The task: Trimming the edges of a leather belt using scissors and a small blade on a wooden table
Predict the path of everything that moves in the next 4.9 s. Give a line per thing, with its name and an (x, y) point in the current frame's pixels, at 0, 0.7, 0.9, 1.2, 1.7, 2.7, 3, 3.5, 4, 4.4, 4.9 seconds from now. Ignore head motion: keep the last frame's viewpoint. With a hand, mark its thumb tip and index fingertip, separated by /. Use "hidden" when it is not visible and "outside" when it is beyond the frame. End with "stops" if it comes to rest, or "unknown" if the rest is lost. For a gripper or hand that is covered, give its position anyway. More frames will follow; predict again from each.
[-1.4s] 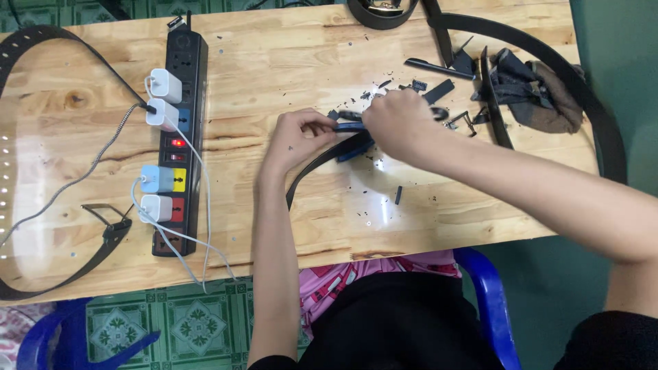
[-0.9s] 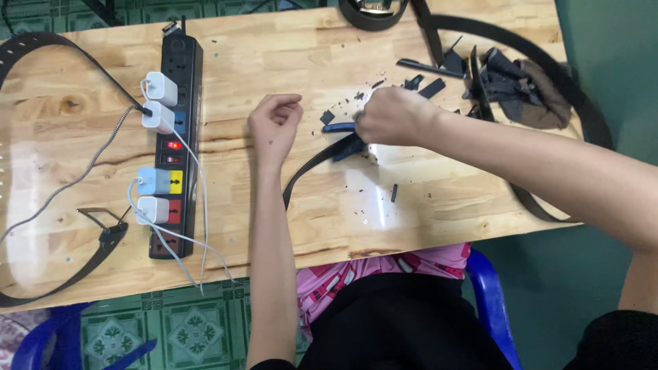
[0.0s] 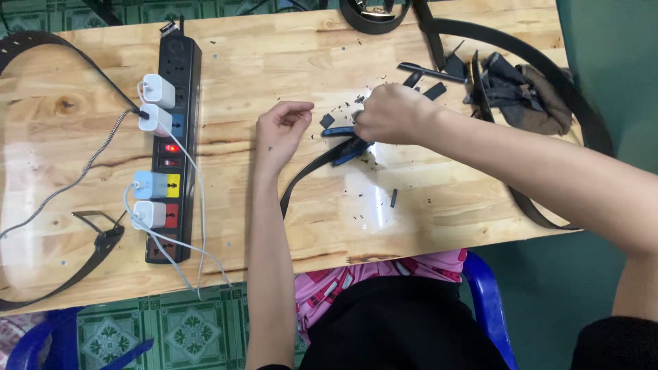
black leather belt strap: (323, 159) (323, 159) (331, 149) (330, 155) (331, 155) (333, 155) (342, 154) (360, 108) (365, 116) (354, 111) (366, 124)
black-handled scissors: hidden (392, 111) (398, 120) (394, 106) (399, 108) (394, 108) (419, 128) (478, 121) (476, 105) (458, 119) (451, 130)
left hand: (311, 119)/(314, 105) (330, 135)/(331, 124) (344, 154)/(343, 144) (335, 154)/(338, 145) (327, 160)/(335, 150) (327, 159)/(338, 143) (340, 159)/(356, 139) (380, 108)/(387, 85) (391, 109)/(396, 90) (378, 92)/(395, 82) (379, 123)/(398, 118)
right hand: (385, 117)/(389, 125) (385, 126)/(383, 124) (381, 131)/(381, 138) (385, 126)/(387, 132) (382, 127)/(388, 131) (397, 124)/(404, 124) (421, 131)/(426, 128) (457, 108)/(458, 107) (463, 95)/(461, 98) (436, 114)/(438, 114) (435, 124)/(437, 123)

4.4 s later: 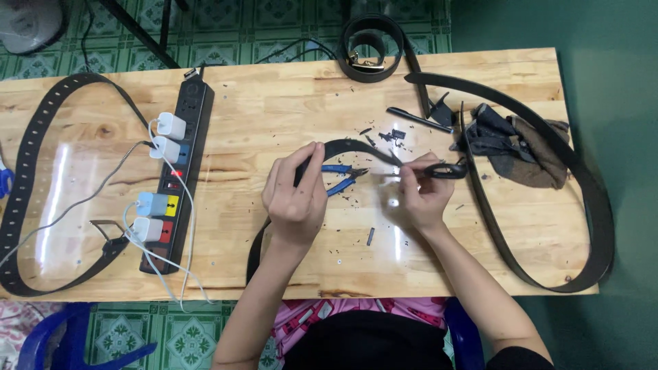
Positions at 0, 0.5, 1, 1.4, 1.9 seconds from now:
black leather belt strap: (311, 160) (320, 171) (332, 175) (341, 169) (334, 175)
black-handled scissors: (422, 172) (411, 182) (419, 181) (444, 166) (407, 158)
left hand: (312, 151)/(325, 144) (310, 178)/(328, 174) (327, 174)/(340, 176) (339, 170)/(349, 163) (343, 175)/(347, 163)
right hand: (401, 165)/(403, 165) (396, 175)/(399, 173) (404, 172)/(407, 174) (436, 154)/(436, 161) (397, 168)/(411, 170)

